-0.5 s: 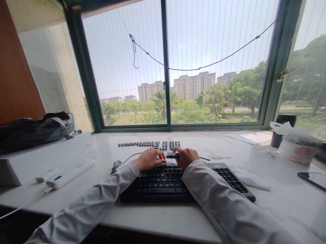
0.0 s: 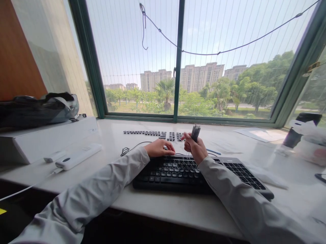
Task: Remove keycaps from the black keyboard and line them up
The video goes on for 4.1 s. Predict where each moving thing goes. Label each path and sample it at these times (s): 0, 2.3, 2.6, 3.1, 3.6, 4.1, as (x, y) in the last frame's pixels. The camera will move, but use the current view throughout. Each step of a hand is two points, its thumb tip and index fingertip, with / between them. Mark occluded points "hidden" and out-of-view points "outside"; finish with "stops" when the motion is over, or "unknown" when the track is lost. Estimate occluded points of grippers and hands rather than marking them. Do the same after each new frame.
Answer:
left hand: (177, 155)/(175, 155) (174, 161)/(172, 162) (173, 161)/(172, 163) (174, 172)/(177, 164) (174, 169)/(174, 163) (176, 163)/(175, 162)

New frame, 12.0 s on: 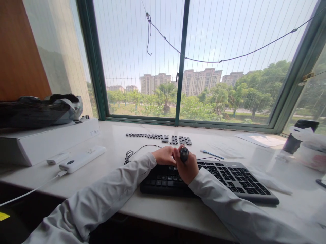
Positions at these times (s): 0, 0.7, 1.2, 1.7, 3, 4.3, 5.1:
dark keycap puller brush tool: (184, 155) (190, 149) (205, 138) (189, 145) (185, 147) (182, 154) (182, 154)
right hand: (174, 150)/(176, 157) (180, 146)/(181, 154) (193, 135)/(193, 144) (181, 147)/(185, 152) (182, 149)/(184, 152) (187, 158)/(186, 154) (187, 157)/(187, 154)

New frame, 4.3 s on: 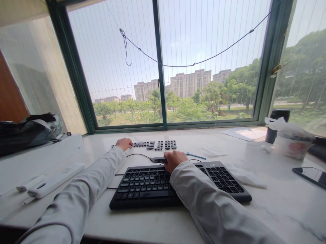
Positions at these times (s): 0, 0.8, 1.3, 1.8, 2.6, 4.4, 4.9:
dark keycap puller brush tool: (161, 160) (162, 160) (162, 156) (174, 139) (170, 145) (161, 151) (160, 151)
left hand: (131, 147)/(132, 146) (132, 147)/(132, 144) (141, 146)/(141, 143) (148, 159)/(137, 166) (138, 160)/(134, 160) (152, 177)/(150, 175) (151, 177)/(152, 175)
right hand: (165, 164)/(166, 159) (165, 163)/(167, 159) (165, 157)/(165, 155) (162, 140)/(164, 147) (158, 144)/(161, 151) (151, 150)/(152, 157) (149, 151)/(151, 158)

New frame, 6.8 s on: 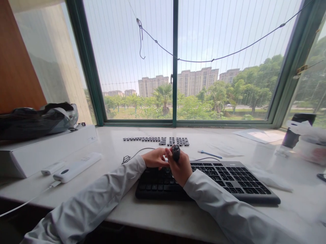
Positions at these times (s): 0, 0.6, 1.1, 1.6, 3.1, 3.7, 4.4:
dark keycap puller brush tool: (176, 154) (180, 152) (184, 142) (183, 143) (175, 153) (175, 155) (175, 156)
left hand: (173, 168)/(174, 164) (171, 164)/(172, 157) (171, 147)/(169, 141) (171, 147)/(170, 142) (140, 139)/(140, 138) (140, 141)/(139, 141) (140, 141)/(139, 138)
right hand: (166, 152)/(167, 157) (170, 149)/(170, 155) (176, 141)/(175, 146) (173, 145)/(172, 147) (179, 155)/(178, 149) (179, 156)/(178, 153) (178, 158)/(179, 155)

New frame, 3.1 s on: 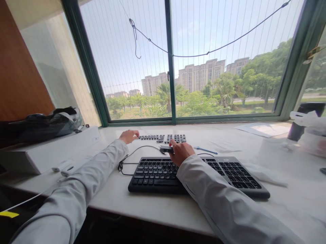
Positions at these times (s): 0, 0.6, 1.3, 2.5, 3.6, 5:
dark keycap puller brush tool: (168, 150) (168, 151) (168, 153) (168, 151) (173, 140) (160, 149)
left hand: (138, 137)/(139, 137) (139, 139)/(139, 139) (139, 139)/(139, 137) (142, 136)/(142, 134) (164, 156)/(160, 158) (151, 175)/(152, 175)
right hand: (171, 152)/(171, 146) (172, 153)/(172, 150) (171, 154)/(172, 152) (171, 152)/(171, 149) (162, 138)/(166, 145) (150, 150)/(154, 155)

